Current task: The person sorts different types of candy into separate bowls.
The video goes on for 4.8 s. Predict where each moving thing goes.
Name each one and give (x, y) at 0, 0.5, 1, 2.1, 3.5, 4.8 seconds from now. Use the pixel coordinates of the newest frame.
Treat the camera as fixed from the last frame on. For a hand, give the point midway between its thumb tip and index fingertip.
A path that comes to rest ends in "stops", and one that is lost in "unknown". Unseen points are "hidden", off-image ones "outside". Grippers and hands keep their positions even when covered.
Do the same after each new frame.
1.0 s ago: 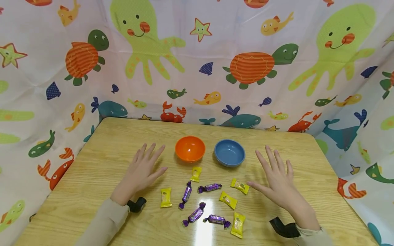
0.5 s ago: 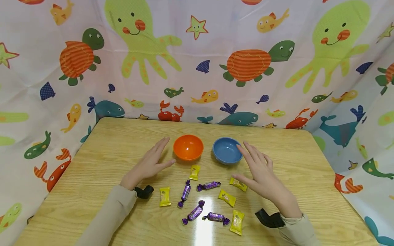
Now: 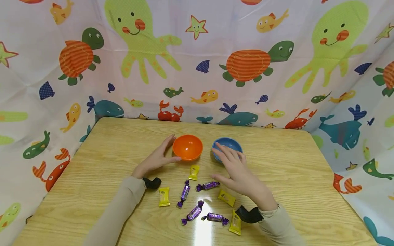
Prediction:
yellow wrapped candy: (164, 197) (164, 197) (164, 197) (163, 191) (185, 141) (184, 148)
left hand: (179, 145) (183, 146) (183, 146) (183, 146) (184, 147) (188, 146)
right hand: (212, 161) (187, 169) (170, 190) (171, 194) (186, 142) (188, 148)

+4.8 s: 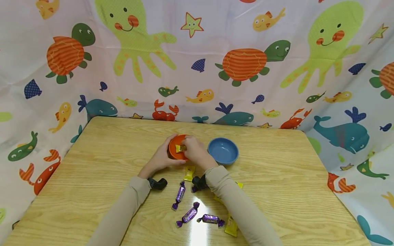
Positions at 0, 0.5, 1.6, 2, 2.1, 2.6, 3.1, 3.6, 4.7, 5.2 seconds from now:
yellow wrapped candy: (189, 174) (189, 174) (189, 174) (190, 179) (190, 179) (190, 180) (191, 179) (191, 177) (182, 153) (181, 153)
right hand: (184, 149) (185, 147) (191, 172) (192, 177) (193, 177) (192, 179) (193, 179) (193, 176) (185, 153) (184, 154)

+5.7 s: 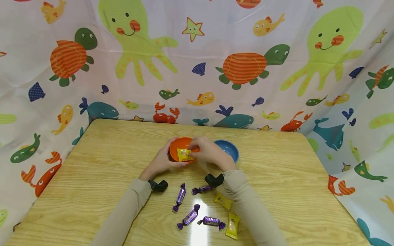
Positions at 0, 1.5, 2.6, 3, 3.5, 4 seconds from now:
yellow wrapped candy: hidden (234, 185) (232, 179) (222, 165) (197, 148) (181, 149)
right hand: (190, 152) (234, 186) (232, 180) (222, 166) (197, 150) (185, 149)

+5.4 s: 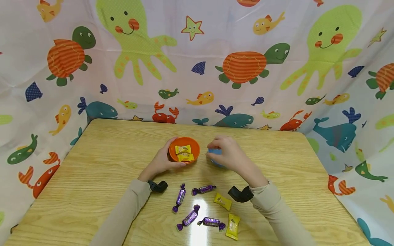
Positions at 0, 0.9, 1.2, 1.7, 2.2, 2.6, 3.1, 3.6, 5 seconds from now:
yellow wrapped candy: (222, 202) (221, 200) (222, 200) (222, 199) (220, 190) (212, 175) (195, 154) (183, 156) (184, 157)
right hand: (208, 152) (220, 198) (222, 200) (222, 199) (220, 190) (211, 175) (195, 155) (185, 155) (216, 164)

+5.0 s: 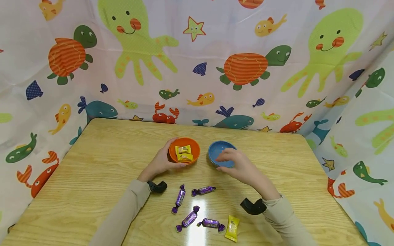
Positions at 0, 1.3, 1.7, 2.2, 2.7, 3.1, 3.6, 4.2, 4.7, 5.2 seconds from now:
yellow wrapped candy: (232, 228) (232, 230) (232, 229) (227, 212) (213, 181) (199, 158) (184, 151) stops
right hand: (216, 166) (234, 226) (235, 225) (229, 210) (215, 182) (200, 159) (188, 152) (186, 151) (189, 148) (197, 158)

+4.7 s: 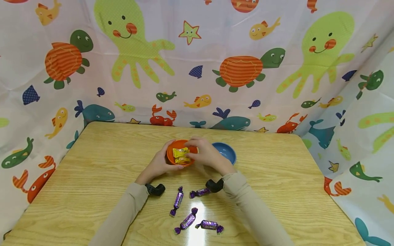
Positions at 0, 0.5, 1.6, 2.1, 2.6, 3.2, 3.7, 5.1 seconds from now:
purple twist-wrapped candy: (178, 200) (178, 200) (177, 203) (179, 208) (182, 214) (188, 213) (204, 184) (217, 154)
left hand: (181, 152) (180, 151) (207, 139) (213, 142) (216, 148) (216, 152) (214, 154) (214, 154)
right hand: (187, 150) (194, 160) (181, 198) (183, 205) (186, 211) (192, 209) (208, 183) (220, 154)

